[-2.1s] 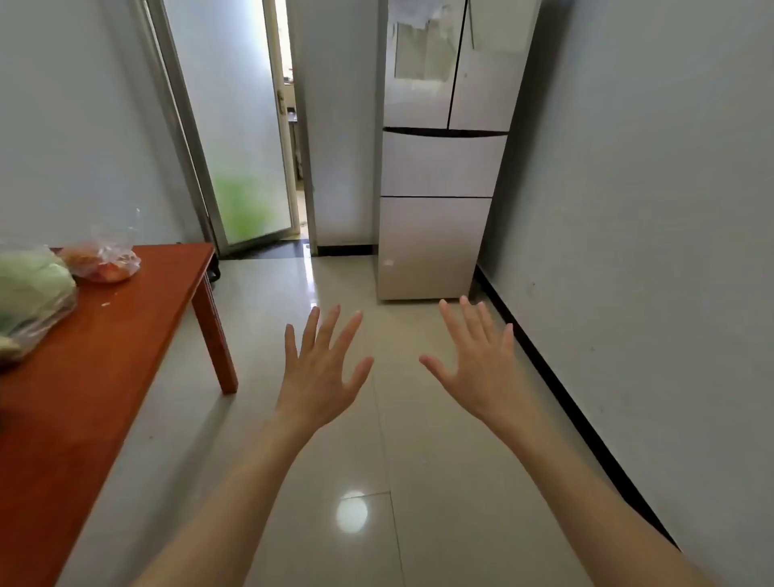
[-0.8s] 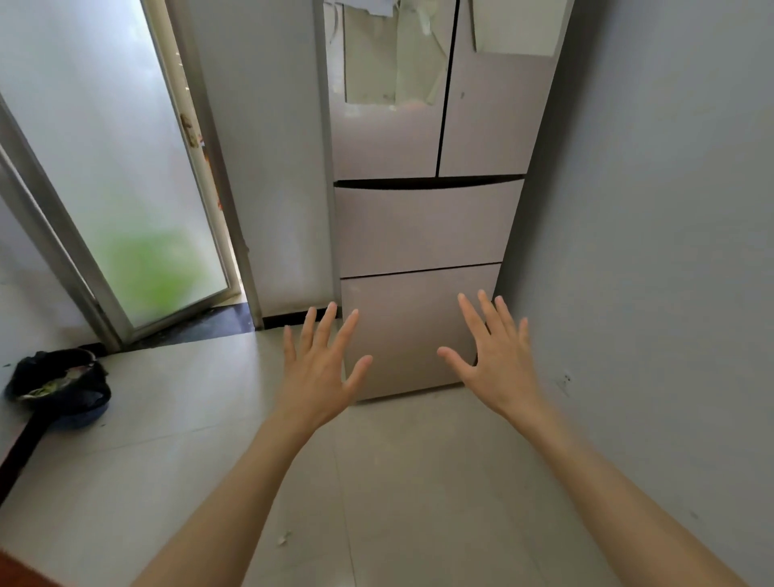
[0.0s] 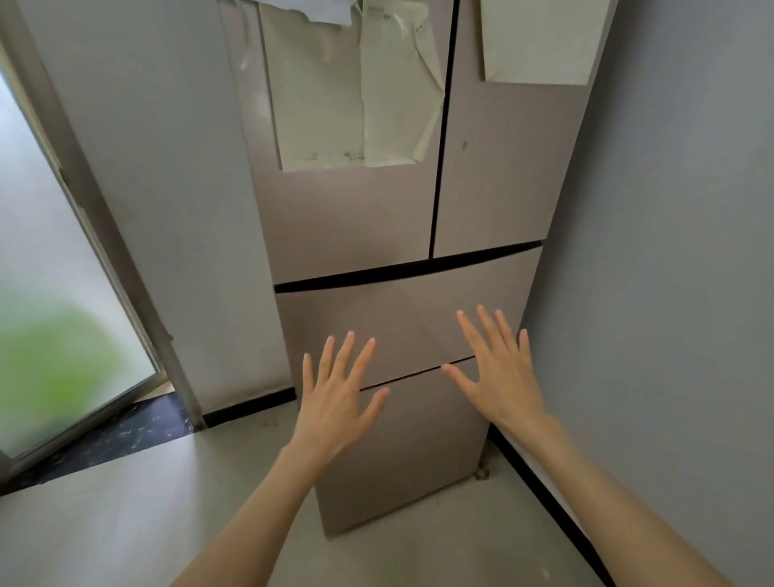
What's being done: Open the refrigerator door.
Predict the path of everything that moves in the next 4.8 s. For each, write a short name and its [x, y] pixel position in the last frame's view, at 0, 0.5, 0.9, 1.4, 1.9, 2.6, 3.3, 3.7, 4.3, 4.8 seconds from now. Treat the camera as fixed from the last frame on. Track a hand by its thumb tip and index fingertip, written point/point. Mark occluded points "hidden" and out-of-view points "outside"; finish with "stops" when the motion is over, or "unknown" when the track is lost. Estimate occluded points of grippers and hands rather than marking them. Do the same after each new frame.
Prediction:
left upper refrigerator door: [348, 127] [348, 127] [348, 127] [354, 142] [364, 143] [383, 139] [320, 135] [239, 118] [183, 118] [186, 120]
left hand: [388, 389]/[370, 335] [405, 271]/[393, 276] [398, 236]/[400, 265] [396, 236]/[397, 256] [410, 239]/[409, 254] [411, 272]/[406, 286] [293, 359]/[291, 366] [246, 359]/[195, 330] [184, 331]/[132, 296] [216, 318]/[142, 279]
right hand: [445, 360]/[465, 304] [459, 251]/[465, 213] [444, 241]/[453, 191] [441, 237]/[454, 188] [442, 236]/[454, 189] [443, 218]/[442, 211] [405, 294]/[396, 271] [352, 288]/[343, 239] [294, 298]/[258, 269] [298, 309]/[272, 265]

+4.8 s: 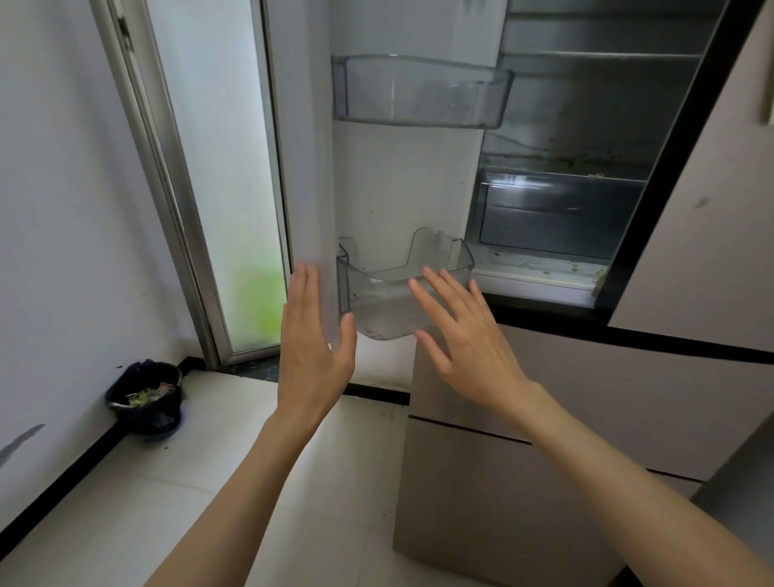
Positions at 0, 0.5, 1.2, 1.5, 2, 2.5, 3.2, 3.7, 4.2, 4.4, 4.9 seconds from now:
left upper refrigerator door: [381, 145] [579, 187] stops
right upper refrigerator door: [714, 206] [714, 206] outside outside outside outside outside outside outside outside outside
left hand: [349, 309]/[313, 261] [571, 293]/[559, 242] [666, 215]/[644, 200] [665, 214]/[644, 200] [686, 245]/[679, 223] outside outside outside outside outside [628, 227]/[629, 193]
right hand: [419, 327]/[413, 280] [615, 291]/[641, 240] [657, 273]/[708, 227] [651, 266]/[710, 226] [695, 291]/outside outside outside outside outside outside [710, 238]/[730, 201]

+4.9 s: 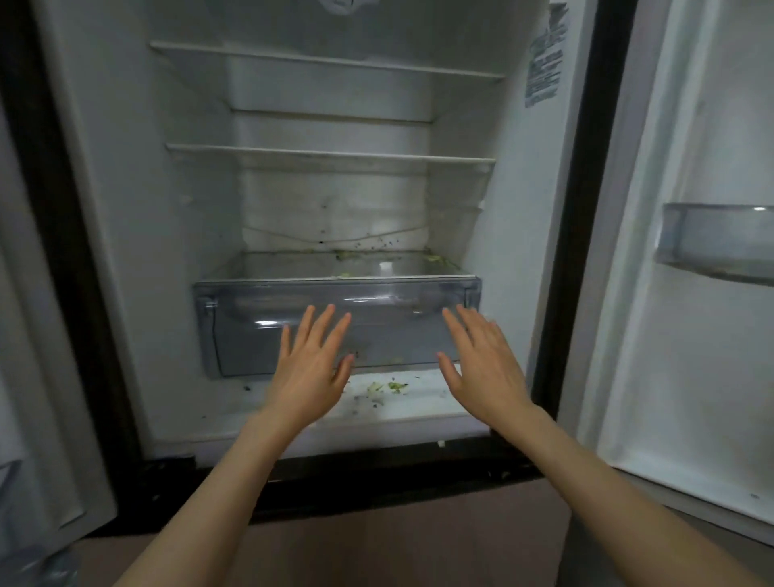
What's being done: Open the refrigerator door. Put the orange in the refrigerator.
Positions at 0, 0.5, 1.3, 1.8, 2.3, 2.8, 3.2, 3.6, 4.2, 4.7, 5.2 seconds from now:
clear plastic crisper drawer: [341, 324] [340, 329] [346, 353] [346, 359] [358, 359] [358, 359] [358, 359] hidden hidden hidden hidden
left hand: [350, 350]/[345, 305] [319, 310]/[316, 273] [317, 324]/[317, 296] [316, 333]/[315, 303] [328, 387]/[315, 336] outside unknown
right hand: [437, 349]/[445, 303] [417, 303]/[426, 269] [436, 314]/[452, 297] [442, 317]/[458, 300] [429, 368]/[438, 329] outside/[252, 541] outside unknown

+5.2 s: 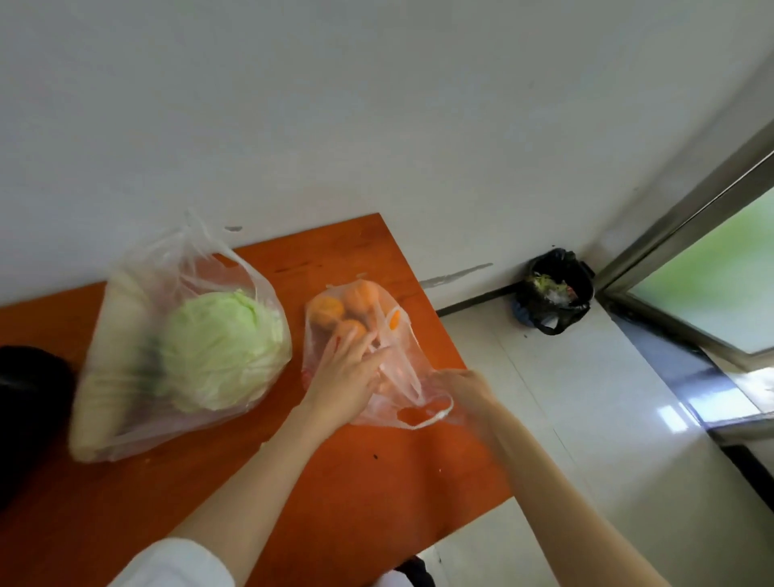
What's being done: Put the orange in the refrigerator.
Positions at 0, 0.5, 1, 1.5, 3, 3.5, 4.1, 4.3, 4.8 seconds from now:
translucent plastic bag with red print: [369, 357] [395, 354] [409, 381] [410, 388] stops
round orange: hidden [369, 348] [387, 364] [405, 381] [410, 391] [409, 391] [408, 394] [400, 384] [474, 437]
orange with a dark mark: hidden hidden [429, 418] [431, 434] [436, 428] [436, 428] [426, 433] [442, 425] [558, 508]
yellowish orange: hidden hidden [360, 386] [361, 386] hidden hidden hidden hidden [389, 417]
deep-colored orange: hidden [404, 363] [445, 380] [446, 382] [449, 382] [449, 382] [449, 382] [449, 382] hidden
left hand: [374, 371]/[391, 342] [344, 308]/[354, 313] [387, 368]/[391, 318] [367, 329]/[361, 335] [410, 383]/[423, 372] [395, 417]/[399, 376] [420, 403]/[406, 363] [415, 398]/[401, 354] [488, 467]/[490, 397]
right hand: [423, 382]/[422, 382] [472, 336]/[466, 336] [447, 355]/[479, 332] [502, 396]/[499, 400] [435, 386]/[430, 378] [426, 414]/[426, 406] [406, 448]/[424, 397] [414, 436]/[448, 374] [519, 504]/[583, 470]

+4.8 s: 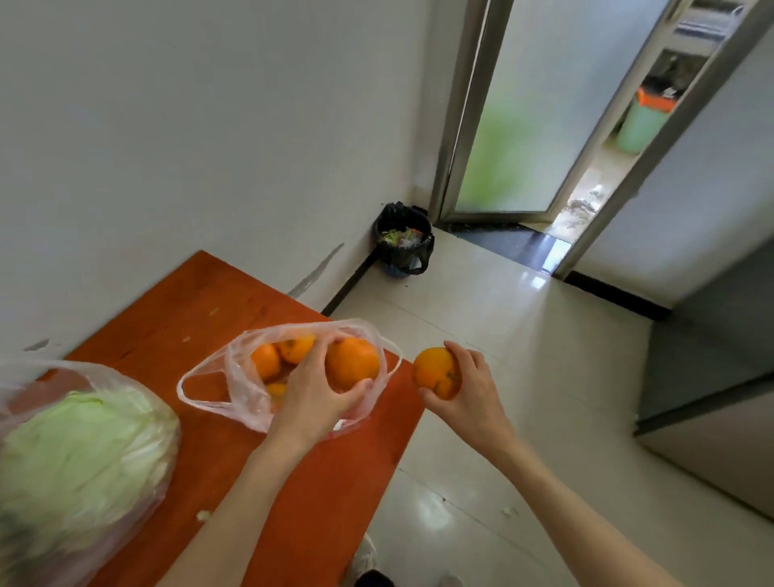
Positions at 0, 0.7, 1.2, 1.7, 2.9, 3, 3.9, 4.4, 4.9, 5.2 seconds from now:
round orange: [352, 363] outside outside outside outside outside outside outside stops
orange with a dark mark: [438, 372] outside outside outside outside outside outside outside outside hidden
left hand: [373, 377]/[348, 327] outside outside outside outside outside outside outside outside outside
right hand: [415, 388]/[443, 337] outside outside outside outside outside outside outside outside outside

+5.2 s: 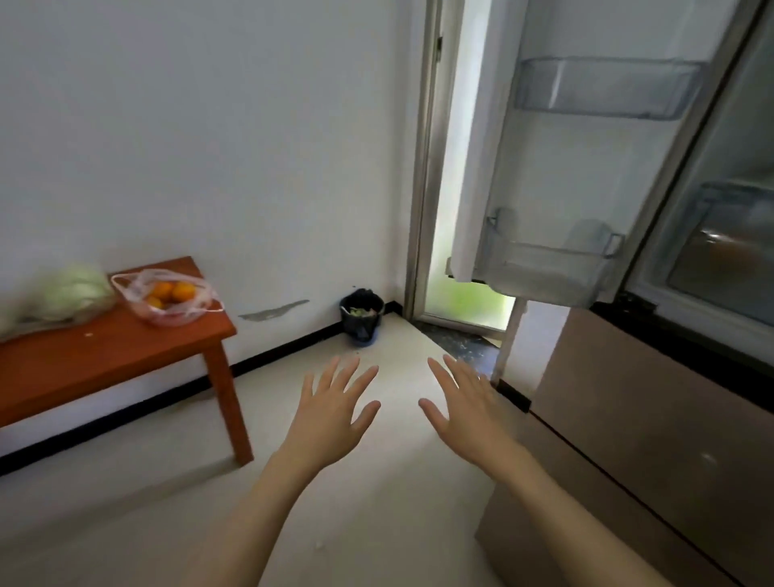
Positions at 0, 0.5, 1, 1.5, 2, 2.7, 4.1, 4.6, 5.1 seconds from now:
yellowish orange: [154, 303] [154, 303] [154, 303] [154, 303] [152, 302] [149, 302] [240, 297] [336, 366] [533, 410]
deep-colored orange: [201, 298] [201, 298] [201, 298] [201, 298] [192, 302] [207, 321] [309, 339] [400, 451] [648, 518]
left hand: [379, 399]/[376, 360] [155, 368]/[159, 340] [119, 316]/[120, 301] [132, 285]/[136, 276] [156, 284]/[167, 282] [155, 308]/[156, 294] [243, 301]/[253, 287] [332, 378]/[356, 353] [535, 423]/[559, 393]
right hand: [421, 393]/[430, 351] [205, 354]/[223, 321] [163, 302]/[178, 281] [169, 276]/[176, 267] [173, 274]/[171, 276] [178, 301]/[202, 290] [262, 312]/[295, 307] [342, 404]/[385, 412] [568, 441]/[664, 475]

